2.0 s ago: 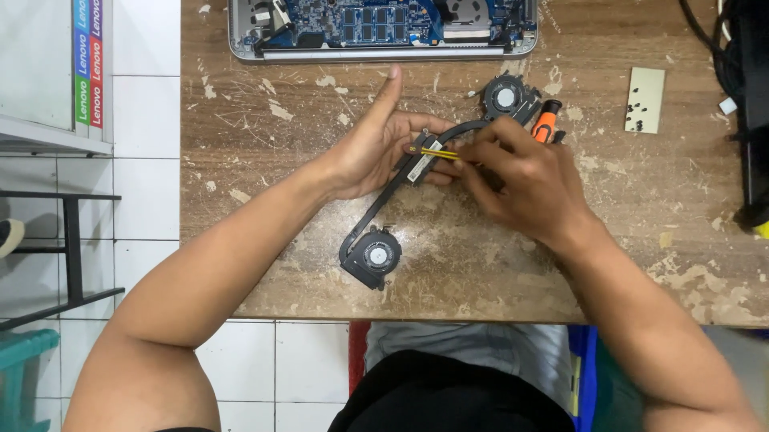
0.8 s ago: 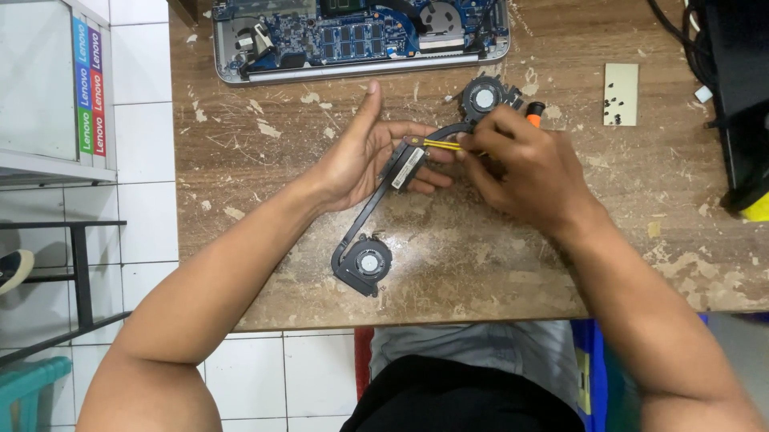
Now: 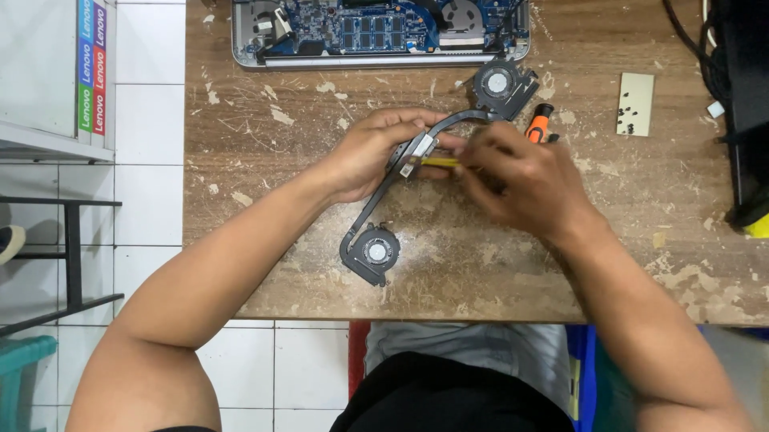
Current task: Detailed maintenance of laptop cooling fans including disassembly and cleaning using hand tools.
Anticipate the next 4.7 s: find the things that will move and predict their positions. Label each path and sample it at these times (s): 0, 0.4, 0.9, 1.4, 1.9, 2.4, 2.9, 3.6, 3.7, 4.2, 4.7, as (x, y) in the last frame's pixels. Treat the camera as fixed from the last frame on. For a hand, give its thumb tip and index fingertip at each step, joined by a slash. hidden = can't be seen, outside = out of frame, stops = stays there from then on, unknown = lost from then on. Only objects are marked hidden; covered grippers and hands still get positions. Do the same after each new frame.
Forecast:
black dual-fan heatsink assembly: (408, 157) (409, 152) (408, 157) (405, 156) (406, 151) (374, 114) (384, 118) (389, 120) (384, 121) (383, 157) (380, 175)
yellow tweezers with small brown pad: (453, 163) (442, 166) (454, 147) (476, 142) (527, 109) (447, 199) (449, 207) (468, 190) (473, 175) (490, 125) (479, 130)
left hand: (403, 122)/(428, 120) (416, 115)/(441, 118) (406, 86)/(444, 120) (425, 99)/(459, 123) (425, 116)/(452, 113) (358, 82)/(366, 47) (380, 87)/(403, 73) (370, 91)/(396, 86) (366, 85)/(383, 87) (358, 134)/(348, 151) (366, 144)/(350, 172)
right hand: (459, 168)/(463, 173) (448, 172)/(452, 172) (459, 154)/(462, 158) (472, 148)/(482, 144) (528, 108)/(537, 106) (433, 231)/(429, 184) (452, 222)/(429, 174) (467, 205)/(456, 188) (476, 192)/(459, 172) (490, 135)/(485, 125) (478, 136)/(480, 128)

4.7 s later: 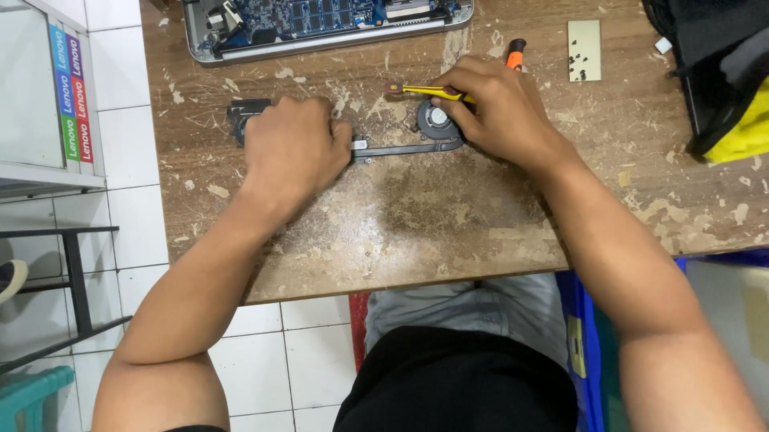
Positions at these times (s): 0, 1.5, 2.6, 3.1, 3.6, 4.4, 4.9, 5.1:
black dual-fan heatsink assembly: (348, 149) (343, 148) (343, 149) (339, 147) (338, 147) (333, 148) (326, 149) (324, 153)
yellow tweezers with small brown pad: (437, 92) (411, 137) (429, 138) (443, 133) (473, 128) (494, 106) stops
left hand: (331, 121)/(320, 150) (367, 172)/(366, 143) (367, 173)/(366, 145) (354, 173)/(375, 135) (360, 172)/(376, 135) (356, 175)/(378, 145) (389, 174)/(366, 160) (386, 185)/(362, 162)
right hand: (437, 98)/(438, 91) (413, 136)/(426, 137) (428, 144)/(438, 144) (444, 140)/(454, 138) (473, 134)/(484, 130) (493, 109)/(502, 104) (486, 113)/(497, 107) (487, 113)/(495, 107)

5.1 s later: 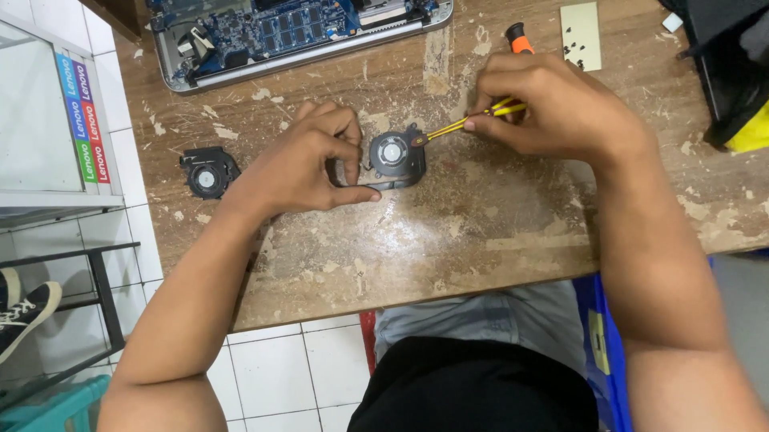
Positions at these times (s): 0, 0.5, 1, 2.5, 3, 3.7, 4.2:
yellow tweezers with small brown pad: (473, 119) (460, 118) (454, 113) (465, 134) (471, 136) (465, 156) (409, 144)
left hand: (373, 208)/(346, 186) (380, 213)/(381, 140) (379, 210)/(383, 141) (374, 209)/(380, 140) stops
right hand: (473, 126)/(481, 119) (452, 123)/(463, 117) (444, 119)/(458, 112) (463, 141)/(479, 141) (466, 144)/(491, 141) (462, 168)/(489, 154) (416, 151)/(430, 145)

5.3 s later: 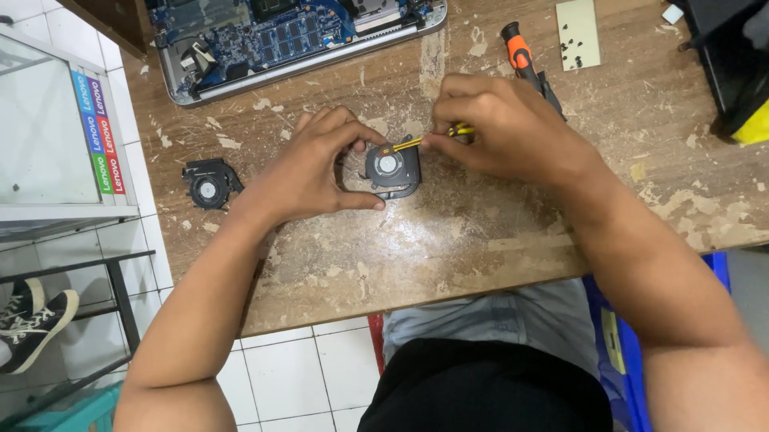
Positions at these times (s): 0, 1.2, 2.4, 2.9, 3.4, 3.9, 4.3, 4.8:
yellow tweezers with small brown pad: (433, 139) (444, 140) (430, 138) (439, 135) (442, 135) (450, 128) (456, 134) (455, 132)
right hand: (429, 145)/(448, 135) (440, 144)/(467, 138) (427, 146)/(447, 136) (437, 140)/(454, 131) (437, 141)/(451, 136) (446, 136)/(469, 130) (449, 145)/(474, 140) (448, 139)/(465, 137)

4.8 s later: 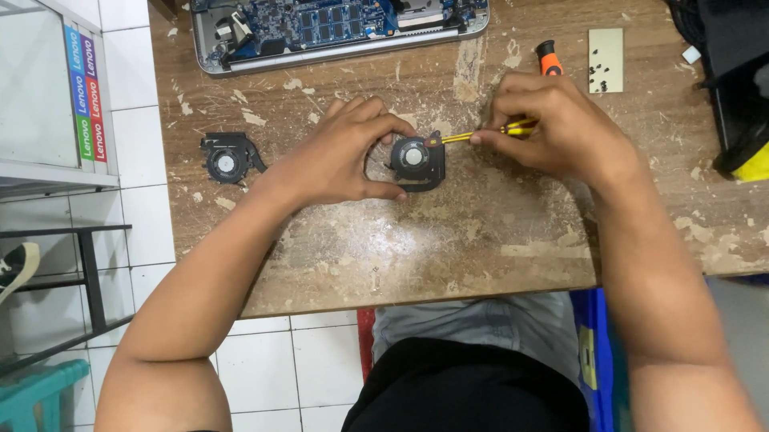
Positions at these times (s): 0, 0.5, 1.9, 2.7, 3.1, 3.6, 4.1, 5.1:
yellow tweezers with small brown pad: (484, 134) (480, 157) (471, 136) (461, 146) (461, 136) (461, 135) (471, 145) (460, 141)
left hand: (402, 205)/(412, 139) (402, 203)/(413, 140) (400, 201)/(413, 134) (401, 196)/(412, 124) (403, 196)/(413, 124) (404, 196)/(412, 124) (404, 190)/(416, 137) (406, 185)/(416, 136)
right hand: (477, 141)/(494, 140) (474, 167)/(491, 165) (465, 144)/(480, 141) (455, 154)/(473, 151) (455, 142)/(473, 141) (456, 141)/(476, 136) (465, 151)/(479, 150) (454, 149)/(472, 142)

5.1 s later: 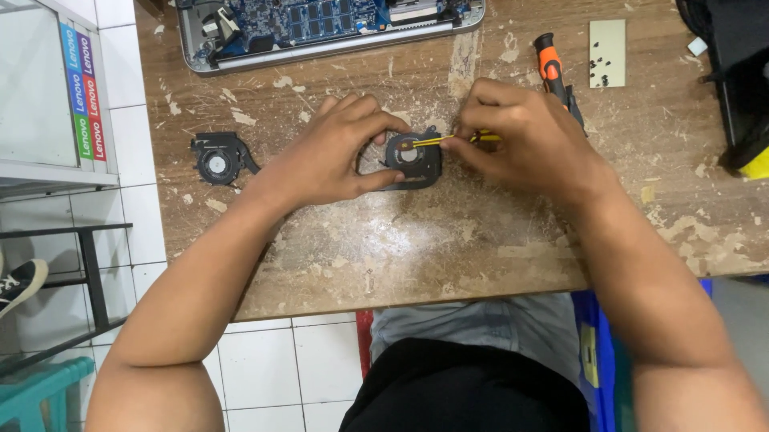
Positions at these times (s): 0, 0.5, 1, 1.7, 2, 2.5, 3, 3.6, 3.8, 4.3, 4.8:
yellow tweezers with small brown pad: (454, 139) (464, 143) (465, 132) (438, 156) (462, 156) (452, 159) (435, 160) (477, 157) (476, 147) (478, 139) (490, 124)
left hand: (400, 184)/(409, 134) (399, 184)/(409, 134) (401, 185)/(410, 135) (396, 187)/(408, 136) (392, 186)/(409, 133) (383, 180)/(410, 132) stops
right hand: (448, 147)/(466, 139) (456, 152)/(476, 150) (455, 136)/(475, 132) (437, 163)/(450, 158) (456, 162)/(477, 160) (448, 164)/(468, 162) (432, 170)/(448, 164) (473, 165)/(500, 158) (471, 152)/(493, 148) (472, 144)/(493, 141) (482, 131)/(498, 127)

